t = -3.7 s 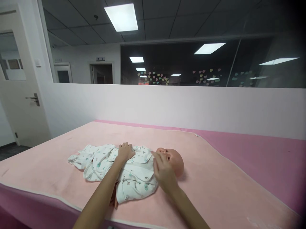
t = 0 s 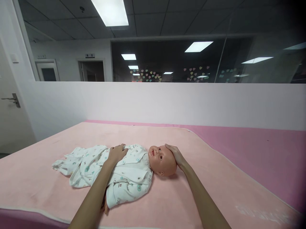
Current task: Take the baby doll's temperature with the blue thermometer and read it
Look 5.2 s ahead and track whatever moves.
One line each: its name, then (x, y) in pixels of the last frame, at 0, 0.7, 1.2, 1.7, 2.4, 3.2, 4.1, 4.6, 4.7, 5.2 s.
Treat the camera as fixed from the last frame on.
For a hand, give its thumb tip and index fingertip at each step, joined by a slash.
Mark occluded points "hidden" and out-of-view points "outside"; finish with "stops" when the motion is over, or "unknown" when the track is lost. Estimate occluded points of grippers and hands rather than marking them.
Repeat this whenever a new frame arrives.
right hand: (165, 144)/(162, 150) (166, 144)/(162, 149) (166, 143)/(167, 137) (165, 144)/(161, 148) (166, 144)/(165, 150) (165, 144)/(160, 147) (165, 144)/(163, 150) (169, 146)/(169, 148) stops

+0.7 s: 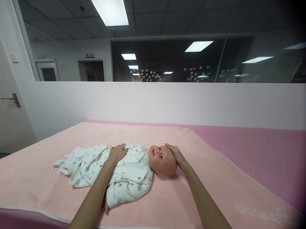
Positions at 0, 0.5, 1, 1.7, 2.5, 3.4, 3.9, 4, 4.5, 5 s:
right hand: (166, 144)/(163, 149) (166, 143)/(167, 137) (166, 144)/(162, 148) (166, 144)/(165, 150) (165, 144)/(161, 147) (165, 144)/(163, 150) (169, 146)/(169, 148) stops

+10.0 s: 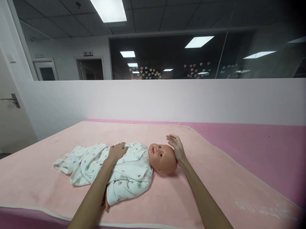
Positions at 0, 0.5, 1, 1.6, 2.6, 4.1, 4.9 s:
blue-tipped thermometer: hidden hidden hidden hidden (138, 146) (169, 184) hidden
left hand: (127, 146)/(127, 145) (127, 146)/(126, 145) (129, 147)/(127, 141) (134, 143)/(134, 150) (130, 144)/(132, 150) (141, 159)/(143, 154) (138, 155)/(143, 153)
right hand: (169, 142)/(170, 136) (165, 143)/(161, 145) (165, 143)/(161, 146) (161, 146)/(157, 146) (149, 139)/(154, 150) (166, 183)/(165, 181) (141, 154)/(135, 154)

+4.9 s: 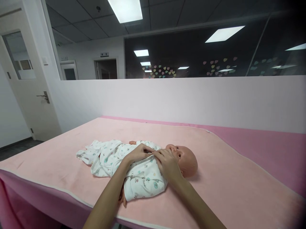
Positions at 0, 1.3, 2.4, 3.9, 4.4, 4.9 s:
left hand: (154, 155)/(159, 153) (154, 154)/(158, 154) (151, 150)/(153, 146) (155, 160)/(154, 159) (151, 152)/(150, 151) (142, 166)/(146, 157)
right hand: (158, 155)/(151, 154) (157, 155)/(154, 151) (155, 157)/(151, 156) (156, 156)/(159, 152) (158, 158)/(154, 156) (150, 160)/(147, 154)

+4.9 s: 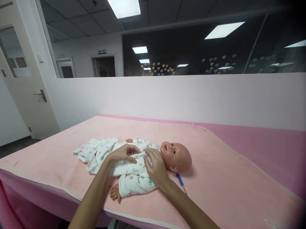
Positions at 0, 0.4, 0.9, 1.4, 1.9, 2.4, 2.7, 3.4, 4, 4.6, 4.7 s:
left hand: (137, 164)/(141, 155) (137, 159)/(140, 151) (137, 157)/(142, 147) (137, 158)/(141, 144) (137, 152)/(140, 147) (134, 146)/(137, 144) (125, 153)/(127, 151) (126, 157)/(128, 156) (125, 160)/(129, 153) (124, 160)/(126, 154) (124, 160)/(126, 154)
right hand: (145, 158)/(143, 152) (141, 155)/(140, 156) (142, 152)/(141, 154) (143, 152)/(141, 153) (141, 155)/(137, 154) (139, 155)/(139, 157) (132, 154)/(133, 154) stops

